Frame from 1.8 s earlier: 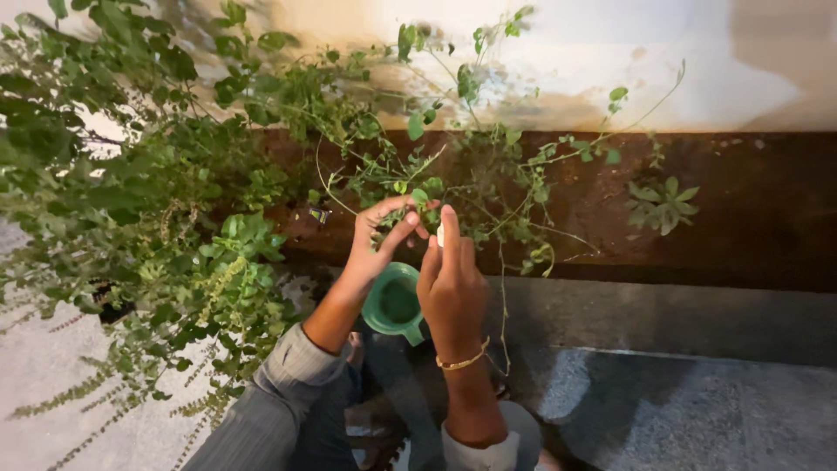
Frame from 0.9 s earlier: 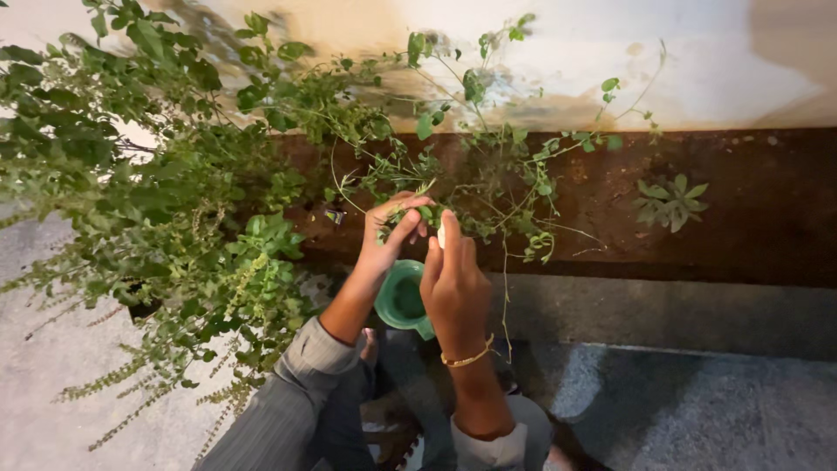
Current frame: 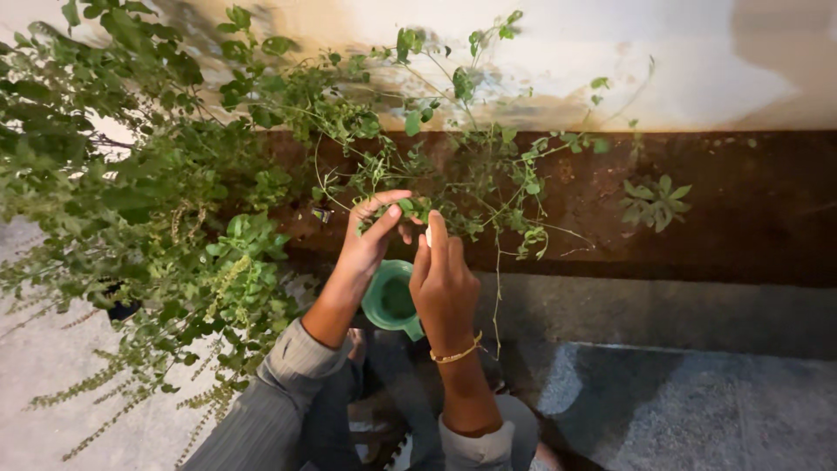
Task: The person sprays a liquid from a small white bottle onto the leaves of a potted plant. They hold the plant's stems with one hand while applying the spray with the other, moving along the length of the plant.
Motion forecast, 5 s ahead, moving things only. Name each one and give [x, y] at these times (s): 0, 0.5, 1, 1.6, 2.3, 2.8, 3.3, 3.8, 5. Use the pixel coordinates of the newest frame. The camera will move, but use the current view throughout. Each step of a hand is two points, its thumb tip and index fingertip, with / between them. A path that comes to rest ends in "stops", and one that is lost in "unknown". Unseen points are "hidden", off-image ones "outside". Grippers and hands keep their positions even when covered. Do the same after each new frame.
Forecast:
small clear spray bottle with white nozzle: [433, 246] [425, 245] [427, 245] [408, 243] [423, 239] [416, 243] [420, 243] [449, 236] [438, 244]
thin leafy vine stem: [407, 208] [406, 221] [417, 210] [418, 210] [413, 207] [410, 210] [409, 210] [432, 219] [415, 221]
left hand: [396, 208]/[408, 194] [402, 223]/[408, 191] [410, 240]/[400, 169] [407, 236]/[421, 187] [386, 204]/[409, 199] [385, 201]/[411, 199] [385, 198]/[412, 198] [426, 250]/[418, 186] [417, 228]/[423, 215]
right hand: [422, 237]/[436, 208] [410, 244]/[430, 212] [415, 243]/[424, 215] [398, 255]/[394, 220] [412, 247]/[411, 213] [401, 249]/[405, 219] [403, 245]/[410, 216] [438, 233]/[450, 200] [425, 239]/[434, 210]

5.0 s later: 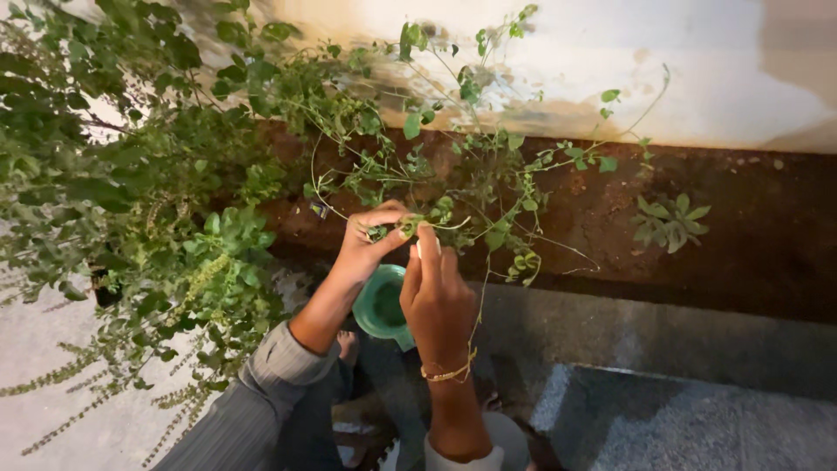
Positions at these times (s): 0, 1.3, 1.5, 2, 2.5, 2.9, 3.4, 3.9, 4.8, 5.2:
small clear spray bottle with white nozzle: [426, 255] [435, 279] [433, 282] [428, 280] [433, 281] [428, 284] [431, 281] [430, 285] [516, 278] [493, 267]
thin leafy vine stem: [407, 228] [407, 231] [411, 245] [416, 247] [421, 248] [420, 249] [419, 250] [405, 207] [408, 197] [441, 208]
left hand: [408, 235]/[415, 221] [402, 238]/[402, 235] [407, 250]/[404, 245] [413, 253]/[411, 247] [414, 256]/[413, 247] [414, 254]/[415, 247] [413, 254]/[412, 248] [389, 222]/[395, 195] [414, 265]/[417, 225] [451, 225]/[452, 207]
right hand: [413, 249]/[424, 219] [461, 255]/[426, 280] [447, 251]/[427, 285] [437, 248]/[421, 276] [458, 241]/[434, 266] [447, 242]/[424, 270] [460, 245]/[427, 266] [465, 254]/[430, 267] [521, 245]/[568, 216] [488, 245]/[512, 221]

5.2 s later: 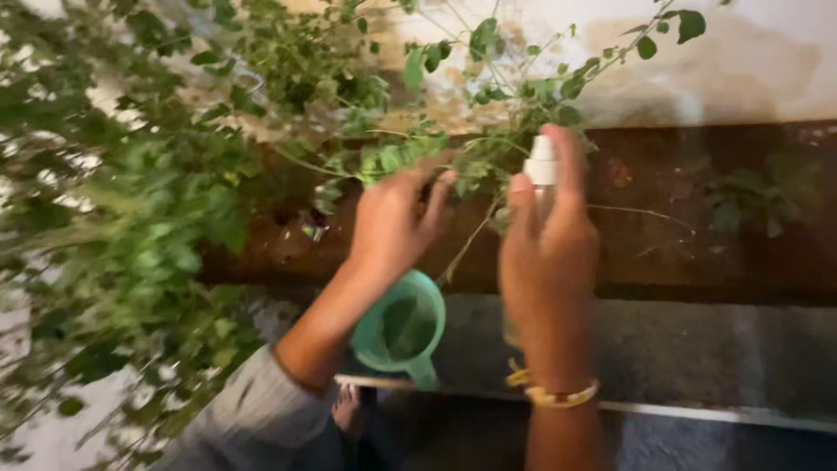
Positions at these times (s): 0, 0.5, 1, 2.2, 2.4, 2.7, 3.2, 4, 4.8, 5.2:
small clear spray bottle with white nozzle: [536, 209] [483, 189] [462, 194] [509, 181] [526, 178] [533, 181] [507, 206] [515, 214] [503, 201] [467, 205]
thin leafy vine stem: [432, 157] [427, 137] [416, 136] [447, 130] [450, 132] [448, 162] [444, 169] [401, 159] [431, 177] [426, 180]
left hand: [450, 179]/[448, 152] [421, 169]/[411, 112] [416, 174]/[399, 120] [426, 143]/[437, 109] [424, 155]/[435, 113] [432, 185]/[430, 170] [433, 200]/[429, 152] [374, 184]/[381, 177] [411, 200]/[416, 169] [438, 213]/[431, 159]
right hand: [521, 172]/[555, 116] [461, 185]/[475, 132] [449, 190]/[468, 138] [483, 168]/[519, 99] [494, 169]/[543, 98] [509, 167]/[547, 97] [482, 192]/[515, 130] [490, 210]/[538, 122] [473, 207]/[529, 124] [461, 219]/[479, 132]

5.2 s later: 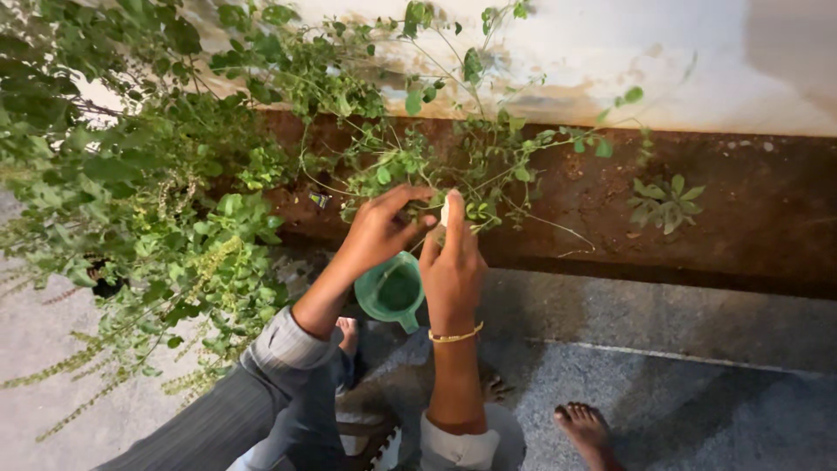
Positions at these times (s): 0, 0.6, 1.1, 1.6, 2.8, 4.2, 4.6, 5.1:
small clear spray bottle with white nozzle: [446, 224] [445, 229] [463, 230] [471, 237] [455, 227] [448, 234] [457, 230] [461, 231]
thin leafy vine stem: [426, 203] [431, 192] [424, 193] [415, 190] [431, 198] [431, 201] [424, 195] [424, 193]
left hand: [431, 221]/[432, 190] [428, 213]/[429, 195] [417, 206]/[413, 198] [397, 197]/[405, 188] [411, 211]/[413, 202] [426, 211]/[432, 198] [415, 193]/[422, 195] [413, 195]/[419, 187]
right hand: [442, 229]/[457, 190] [439, 230]/[449, 194] [423, 228]/[474, 194] [464, 226]/[487, 202] [448, 228]/[464, 192] [441, 235]/[449, 200] [405, 240]/[452, 195] [449, 232]/[454, 199]

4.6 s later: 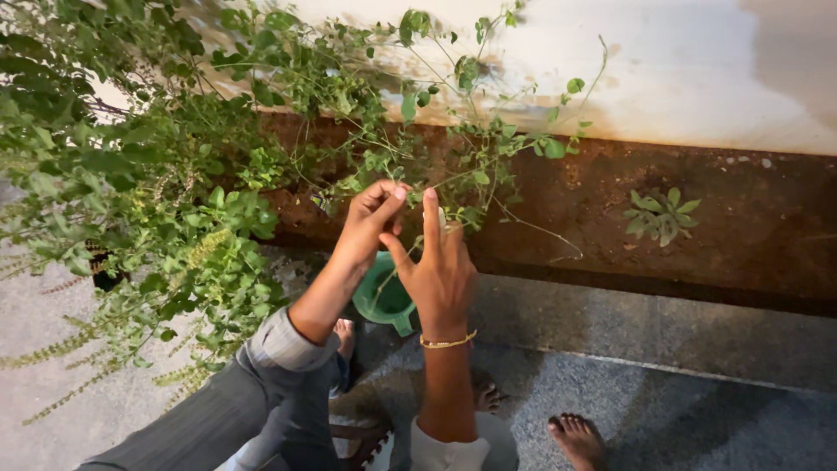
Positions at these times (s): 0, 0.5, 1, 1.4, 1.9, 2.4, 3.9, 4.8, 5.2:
small clear spray bottle with white nozzle: [437, 226] [441, 228] [452, 228] [445, 238] [435, 230] [428, 224] [465, 216] [454, 207] [440, 210]
thin leafy vine stem: [411, 194] [411, 192] [420, 202] [404, 193] [410, 199] [413, 197] [431, 196] [429, 176] [421, 175]
left hand: [402, 192]/[409, 194] [399, 193]/[406, 186] [408, 208]/[411, 197] [394, 196]/[393, 189] [399, 204]/[398, 199] [406, 200]/[405, 194] [420, 203]/[428, 185] [415, 186]/[430, 170] [410, 190]/[414, 168]
right hand: [386, 235]/[431, 192] [430, 230]/[434, 196] [419, 228]/[447, 192] [441, 237]/[438, 203] [426, 228]/[426, 192] [420, 223]/[430, 190] [454, 205]/[477, 181] [444, 201]/[467, 173] [430, 202]/[449, 174]

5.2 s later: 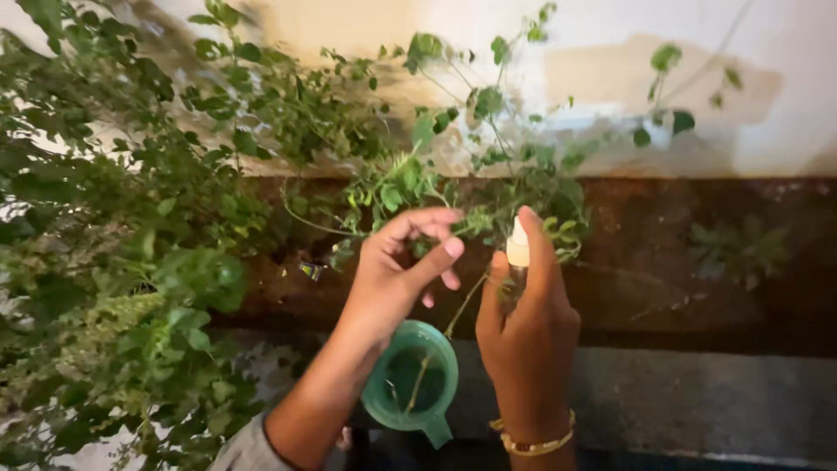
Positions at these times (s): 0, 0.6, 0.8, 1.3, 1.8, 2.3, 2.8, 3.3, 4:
small clear spray bottle with white nozzle: [518, 268] [487, 292] [486, 294] [475, 290] [526, 287] [494, 296] [507, 283] [541, 283] [504, 290]
thin leafy vine stem: [471, 225] [465, 241] [464, 247] [459, 236] [461, 241] [465, 243] [455, 240] [435, 232] [460, 257]
left hand: [458, 247]/[457, 217] [461, 247]/[465, 229] [461, 248]/[463, 233] [462, 246]/[463, 240] [461, 249]/[466, 227] [464, 251]/[468, 229] [452, 251]/[462, 231] [441, 244]/[442, 227] [481, 314]/[479, 256]
right hand: [499, 258]/[527, 212] [472, 286]/[492, 238] [473, 288]/[489, 241] [467, 287]/[477, 238] [512, 275]/[534, 227] [482, 283]/[497, 241] [491, 272]/[520, 227] [528, 272]/[548, 228] [492, 282]/[506, 240]

